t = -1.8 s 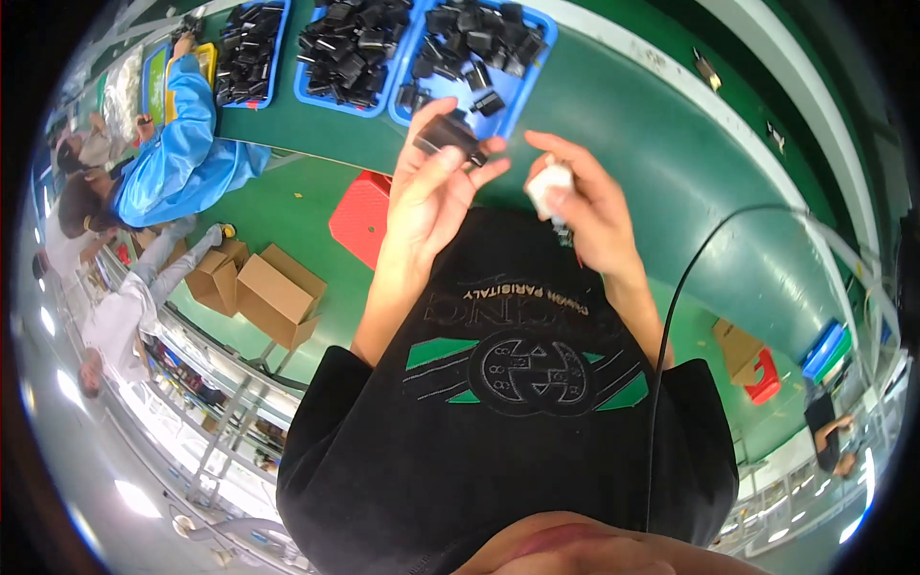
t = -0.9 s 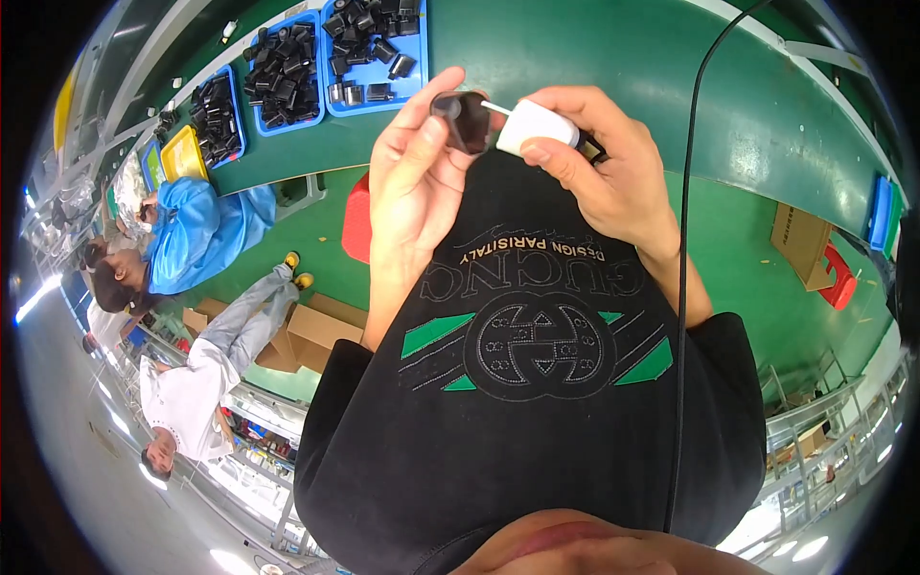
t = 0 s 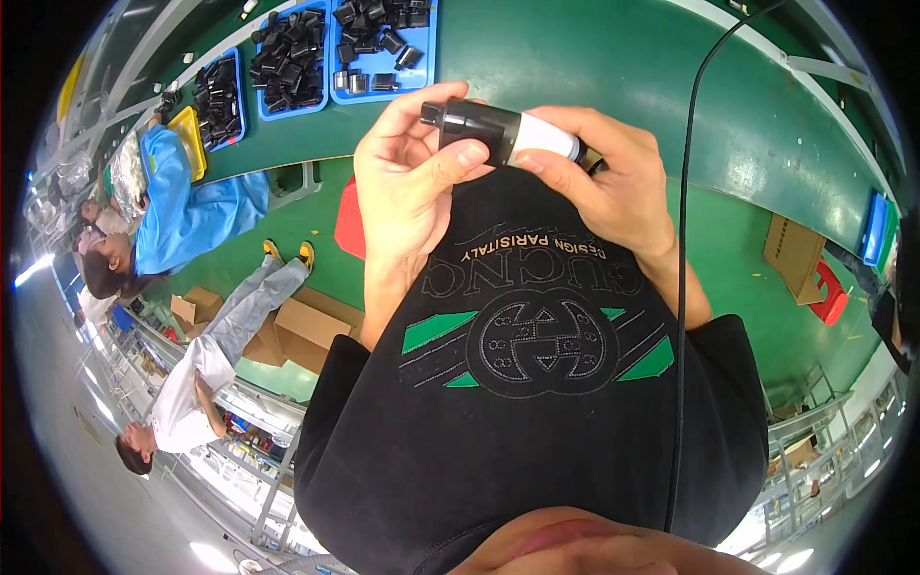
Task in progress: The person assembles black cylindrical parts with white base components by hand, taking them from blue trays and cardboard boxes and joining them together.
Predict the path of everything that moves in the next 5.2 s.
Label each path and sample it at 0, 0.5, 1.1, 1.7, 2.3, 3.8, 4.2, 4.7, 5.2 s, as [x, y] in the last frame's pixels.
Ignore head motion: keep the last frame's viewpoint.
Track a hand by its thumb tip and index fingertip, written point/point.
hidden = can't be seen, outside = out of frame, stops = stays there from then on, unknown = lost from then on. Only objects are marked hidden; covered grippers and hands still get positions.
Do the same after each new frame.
black cylindrical shell: [471, 128] [498, 160] [554, 196] [565, 198] [570, 212] [481, 118] [500, 127] [468, 60] outside
white base component with battery: [551, 141] [564, 168] [595, 184] [609, 185] [612, 199] [551, 130] [561, 139] [506, 57] outside
left hand: [485, 152]/[456, 86] [517, 194]/[482, 110] [538, 217]/[549, 156] [538, 214]/[545, 144] [531, 226]/[547, 155] [498, 141]/[489, 91] [518, 162]/[512, 109] [451, 73]/[445, 56] [395, 97]/[388, 75]
right hand: [525, 162]/[529, 121] [521, 228]/[503, 110] [546, 201]/[522, 131] [540, 185]/[528, 129] [543, 187]/[526, 136] [532, 135]/[551, 152] [540, 152]/[553, 152] [506, 53]/[514, 66] outside

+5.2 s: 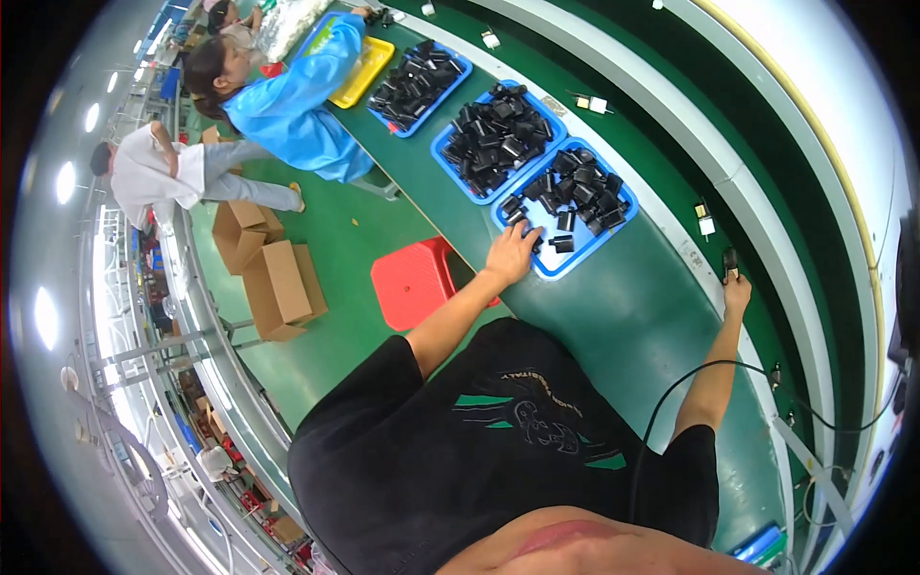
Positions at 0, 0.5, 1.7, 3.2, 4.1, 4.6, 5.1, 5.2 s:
black cylindrical shell: [730, 259] [771, 344] stops
white base component with battery: [732, 275] [770, 357] stops
black cylindrical shell: hidden [526, 244] [609, 337] [596, 455] [593, 437] [576, 391] [576, 338] [577, 317]
white base component with battery: [704, 220] [711, 217] [642, 489] [622, 508] [617, 492] [609, 462] [614, 398] [614, 364]
left hand: [525, 252]/[535, 232] [527, 260]/[525, 234] [604, 374]/[622, 338] [592, 485]/[623, 484] [589, 478]/[620, 467] [582, 442]/[607, 415] [585, 372]/[600, 348] [585, 340]/[595, 314]
right hand: [731, 271]/[730, 274] [703, 223]/[712, 224] [612, 416]/[634, 402] [603, 473]/[622, 440] [584, 473]/[622, 436] [588, 445]/[594, 443] [592, 384]/[592, 386] [598, 349]/[595, 348]

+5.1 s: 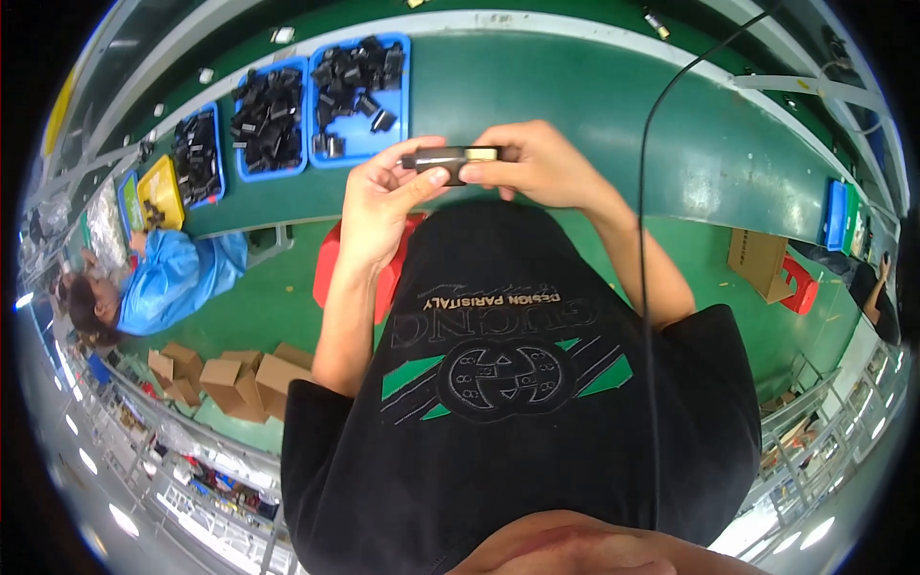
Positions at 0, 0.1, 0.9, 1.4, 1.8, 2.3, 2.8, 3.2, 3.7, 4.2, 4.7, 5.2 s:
black cylindrical shell: [434, 164] [425, 148] [539, 32] [578, 1] stops
white base component with battery: [480, 160] [464, 139] [564, 36] [593, 12] stops
black cylindrical shell: hidden hidden [392, 140] [374, 144] [393, 139] [455, 159] [494, 183] [561, 222] [573, 235] [539, 151] [507, 190] [442, 173]
white base component with battery: outside outside outside outside [435, 101] [520, 161] [551, 205] [577, 238] [591, 247] [553, 187] [533, 210] [465, 168]
left hand: [445, 175]/[443, 143] [433, 154]/[426, 129] [385, 137]/[370, 126] [360, 137]/[353, 123] [361, 128]/[351, 103] [452, 176]/[434, 136] [506, 231]/[480, 176] [543, 271]/[542, 240] [557, 282]/[555, 242] [509, 222]/[491, 163] [493, 257]/[496, 220] [428, 181]/[426, 158]
right hand: [467, 178]/[480, 182] [453, 149]/[460, 154] outside outside [436, 117]/[422, 89] [504, 176]/[499, 141] [500, 232]/[495, 159] [507, 234]/[501, 195] [511, 245]/[507, 195] [536, 229]/[522, 163] [508, 251]/[522, 239] [448, 191]/[457, 185]

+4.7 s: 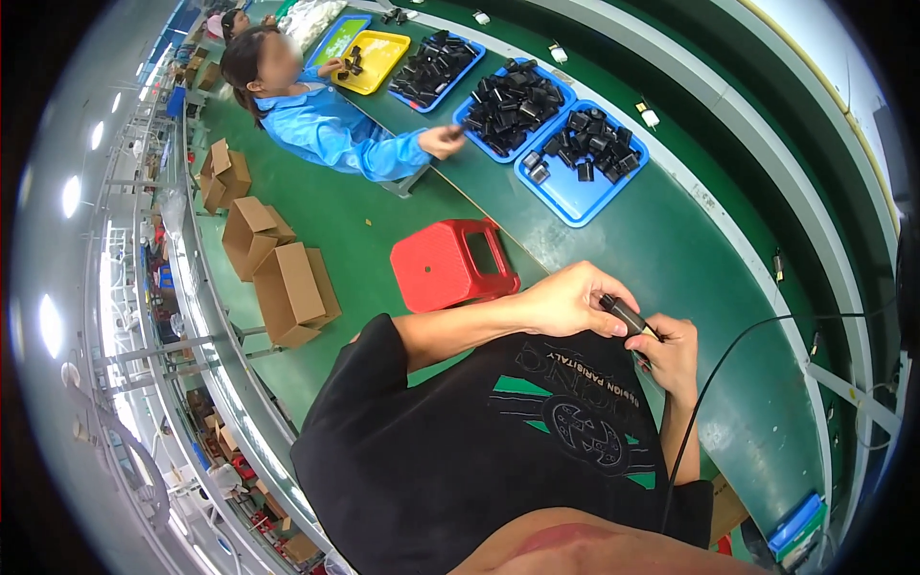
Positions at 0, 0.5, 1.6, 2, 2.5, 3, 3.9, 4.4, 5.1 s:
black cylindrical shell: [621, 312] [587, 262] [735, 221] stops
white base component with battery: [648, 332] [617, 273] [747, 234] stops
black cylindrical shell: hidden hidden [549, 189] [545, 173] [582, 174] [605, 222] [628, 249] [649, 268] [677, 337]
white base component with battery: [647, 115] [647, 115] [671, 138] [680, 156] [646, 238] [617, 272] [680, 303] [683, 302] [695, 337]
left hand: [621, 333]/[637, 315] [601, 258]/[606, 243] [548, 201]/[546, 176] [548, 184]/[546, 168] [579, 170]/[589, 146] [607, 231]/[611, 197] [623, 259]/[632, 227] [642, 281]/[646, 240] [657, 335]/[698, 310]
right hand: [622, 340]/[633, 341] [601, 276]/[605, 278] [674, 150]/[688, 153] [676, 168]/[689, 160] [641, 271]/[640, 238] [612, 276]/[626, 251] [661, 305]/[677, 283] [660, 301]/[682, 279] [670, 308]/[674, 289]

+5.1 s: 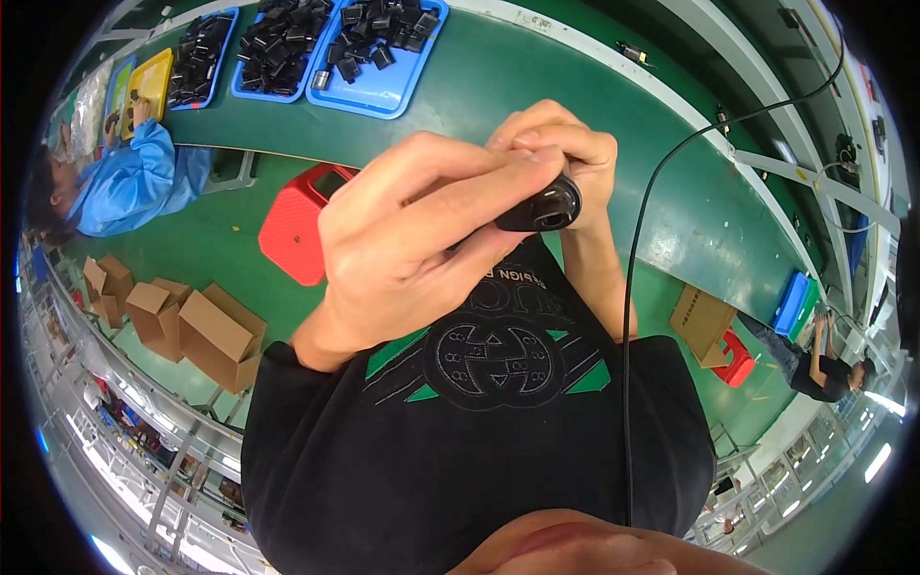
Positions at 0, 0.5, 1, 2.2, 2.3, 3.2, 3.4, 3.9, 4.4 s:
black cylindrical shell: [542, 206] [544, 220] [547, 224] [453, 158] [462, 178] [494, 184] [505, 161] [480, 134] [433, 93]
white base component with battery: [575, 191] [579, 208] [581, 211] [531, 172] [531, 197] [546, 197] [554, 188] [524, 152] [478, 111]
left hand: [508, 217]/[547, 159] [494, 239]/[541, 169] [493, 242]/[541, 173] [472, 194]/[459, 102] [468, 205]/[469, 120] [478, 204]/[485, 160] [481, 188]/[485, 149] [449, 142]/[454, 133] [413, 149]/[420, 112]
right hand: [518, 165]/[509, 138] [513, 221]/[509, 144] [511, 206]/[513, 149] [521, 188]/[516, 144] [516, 193]/[523, 182] [499, 198]/[520, 213] [486, 191]/[498, 210] [485, 150]/[481, 186] [455, 161]/[468, 136]

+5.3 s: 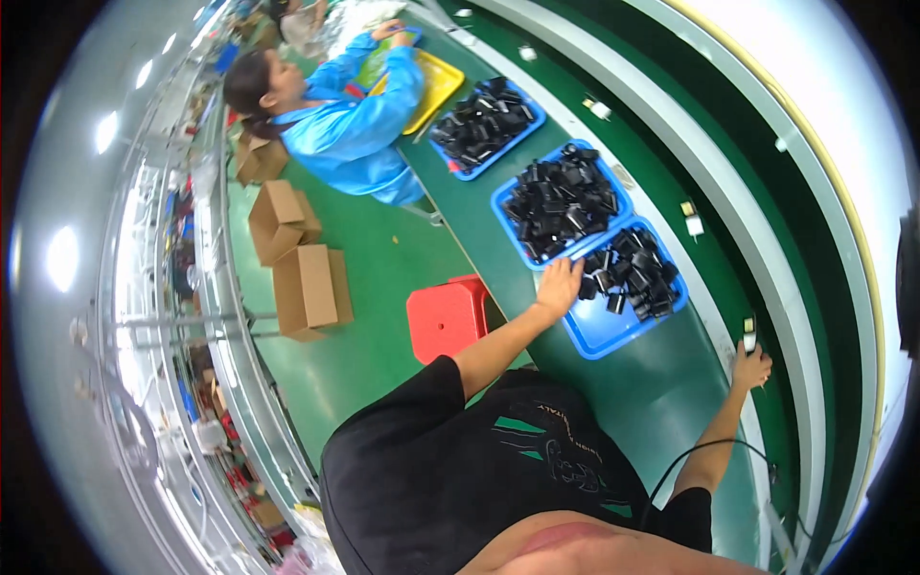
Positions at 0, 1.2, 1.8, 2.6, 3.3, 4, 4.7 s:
black cylindrical shell: hidden [581, 386] [555, 425] [575, 475] [573, 527] [581, 541] [595, 448]
white base component with battery: [749, 336] [561, 461] [585, 487] [599, 504] [598, 536] [605, 538] [602, 465]
left hand: [573, 278]/[578, 260] [568, 389]/[580, 367] [535, 422]/[574, 413] [560, 487]/[580, 445] [558, 535]/[578, 515] [558, 538]/[581, 547] [582, 466]/[605, 403]
right hand: [744, 346]/[759, 346] [554, 462]/[567, 450] [563, 492]/[590, 477] [580, 499]/[603, 493] [562, 529]/[602, 505] [573, 522]/[591, 506] [599, 467]/[610, 437]

